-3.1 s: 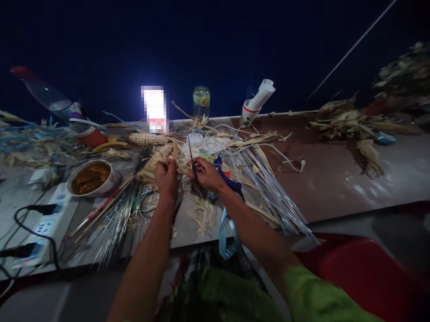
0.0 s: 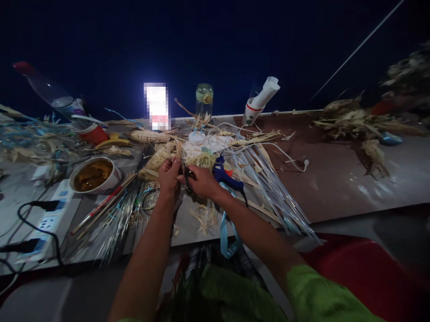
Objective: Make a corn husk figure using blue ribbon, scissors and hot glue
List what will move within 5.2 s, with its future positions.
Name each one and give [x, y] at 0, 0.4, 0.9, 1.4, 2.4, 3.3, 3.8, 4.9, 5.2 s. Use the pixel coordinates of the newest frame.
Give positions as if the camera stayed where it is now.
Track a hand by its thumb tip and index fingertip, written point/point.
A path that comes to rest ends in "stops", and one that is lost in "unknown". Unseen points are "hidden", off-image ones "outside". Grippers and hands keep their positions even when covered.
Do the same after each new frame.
black-handled scissors: [185, 169] [185, 169] [186, 170] [185, 175] [200, 155] [189, 165] [184, 172] stops
small folded corn husk piece: [177, 153] [177, 154] [158, 157] [146, 158] [186, 164] [177, 166] [175, 162] stops
left hand: [182, 158]/[178, 162] [181, 158]/[177, 162] [167, 154]/[165, 159] [159, 154]/[155, 161] [185, 158]/[180, 159] [176, 155]/[171, 161] [171, 152]/[170, 163] stops
right hand: [179, 178]/[181, 176] [180, 177]/[183, 178] [182, 180]/[188, 181] [184, 185]/[187, 185] [187, 166]/[195, 154] [184, 176]/[186, 164] [181, 183]/[183, 173] [179, 183]/[183, 181] [179, 184]/[183, 182]

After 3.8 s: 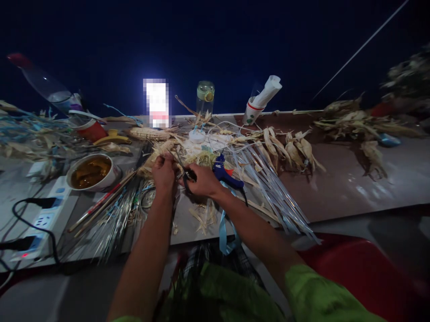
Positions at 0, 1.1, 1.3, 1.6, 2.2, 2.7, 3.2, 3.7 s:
left hand: [171, 150]/[170, 161] [171, 150]/[170, 160] [171, 150]/[170, 161] [170, 150]/[168, 162] [171, 152]/[171, 159] [175, 156]/[169, 158] [182, 156]/[176, 157] [187, 157]/[181, 160]
right hand: [181, 181]/[183, 171] [179, 182]/[182, 180] [179, 182]/[183, 181] [179, 182]/[184, 183] [182, 175]/[184, 174] [180, 175]/[182, 172] [182, 172]/[184, 167] [183, 172]/[184, 169]

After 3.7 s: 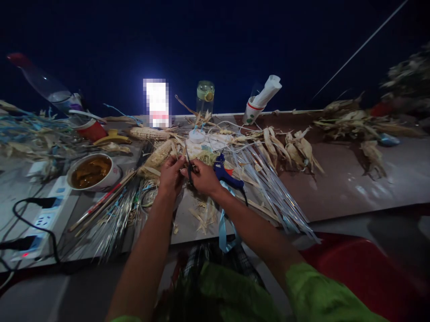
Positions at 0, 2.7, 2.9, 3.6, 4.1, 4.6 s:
black-handled scissors: [189, 163] [179, 173] [181, 183] stops
small folded corn husk piece: [181, 165] [162, 150] [162, 151] [162, 152] [174, 153] [182, 155]
left hand: [187, 157]/[181, 160] [168, 155]/[169, 157] [166, 154]/[166, 156] [168, 159]/[169, 156] [176, 152]/[180, 154] [187, 158]/[184, 161]
right hand: [183, 171]/[185, 168] [183, 182]/[179, 167] [182, 178]/[177, 175] [177, 138]/[177, 139] [184, 144]/[188, 144] [185, 150]/[189, 154]

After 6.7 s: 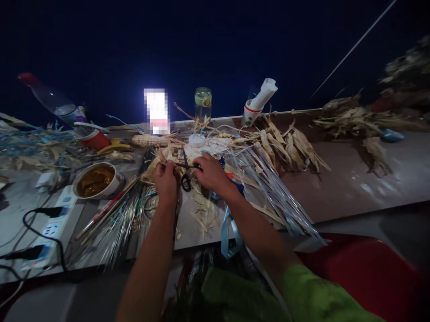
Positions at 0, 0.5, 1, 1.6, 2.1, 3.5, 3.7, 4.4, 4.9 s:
black-handled scissors: [186, 169] [187, 168] [185, 168] [207, 149] [209, 148] [184, 163] [199, 155] [204, 151] [206, 151]
small folded corn husk piece: [163, 159] [178, 158] [178, 160] [189, 161] [193, 160] [175, 160] [183, 160] [186, 160] [176, 158]
left hand: [172, 159]/[171, 167] [183, 160]/[179, 160] [182, 161]/[177, 162] [190, 164]/[186, 165] [194, 165]/[189, 164] [179, 162]/[175, 160] [187, 164]/[184, 161] [194, 165]/[192, 166] [188, 162]/[186, 166]
right hand: [196, 169]/[192, 165] [191, 167]/[189, 162] [188, 178]/[184, 163] [194, 155]/[203, 145] [198, 152]/[209, 145] [184, 175]/[184, 162] [190, 161]/[197, 150] [194, 158]/[204, 144] [196, 154]/[205, 145]

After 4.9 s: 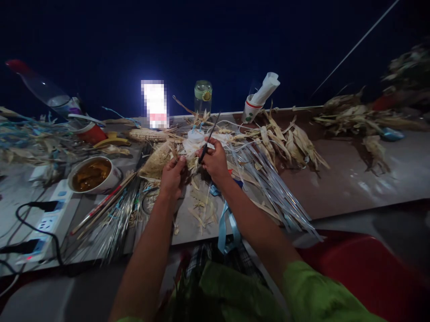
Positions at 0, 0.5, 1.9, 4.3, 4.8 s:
black-handled scissors: [206, 146] [202, 147] [178, 164] [179, 167] [189, 158]
small folded corn husk piece: [175, 153] [186, 156] [161, 155] [156, 154] [166, 155]
left hand: [187, 157]/[185, 161] [193, 160]/[190, 161] [173, 156]/[171, 157] [171, 154]/[168, 157] [175, 153]/[170, 157]
right hand: [195, 149]/[205, 140] [192, 153]/[200, 141] [182, 175]/[180, 163] [181, 173]/[177, 168] [186, 164]/[187, 158]

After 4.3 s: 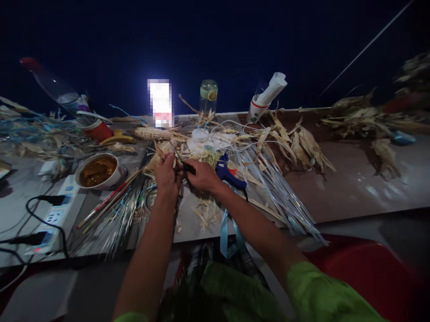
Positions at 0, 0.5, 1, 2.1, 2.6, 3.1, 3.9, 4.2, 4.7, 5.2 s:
black-handled scissors: [183, 165] [193, 157] [193, 159] [190, 174] [186, 173] stops
small folded corn husk piece: [161, 152] [171, 153] [178, 156] [181, 152] [182, 151] [178, 152] [174, 154] [166, 152] [158, 153] [161, 151]
left hand: [176, 152]/[172, 155] [179, 151]/[174, 155] [177, 149]/[179, 156] [187, 156]/[185, 158] [186, 157]/[186, 159] [186, 155]/[183, 155] [177, 153]/[176, 153] [161, 150]/[165, 153] [170, 150]/[171, 155] [170, 151]/[174, 158]
right hand: [184, 172]/[181, 166] [190, 163]/[191, 157] [191, 166]/[192, 163] [194, 173]/[197, 173] [192, 171]/[194, 171] [191, 170]/[193, 169] [198, 155]/[194, 153] [187, 166]/[183, 162] [189, 176]/[181, 171] [186, 169]/[186, 167]

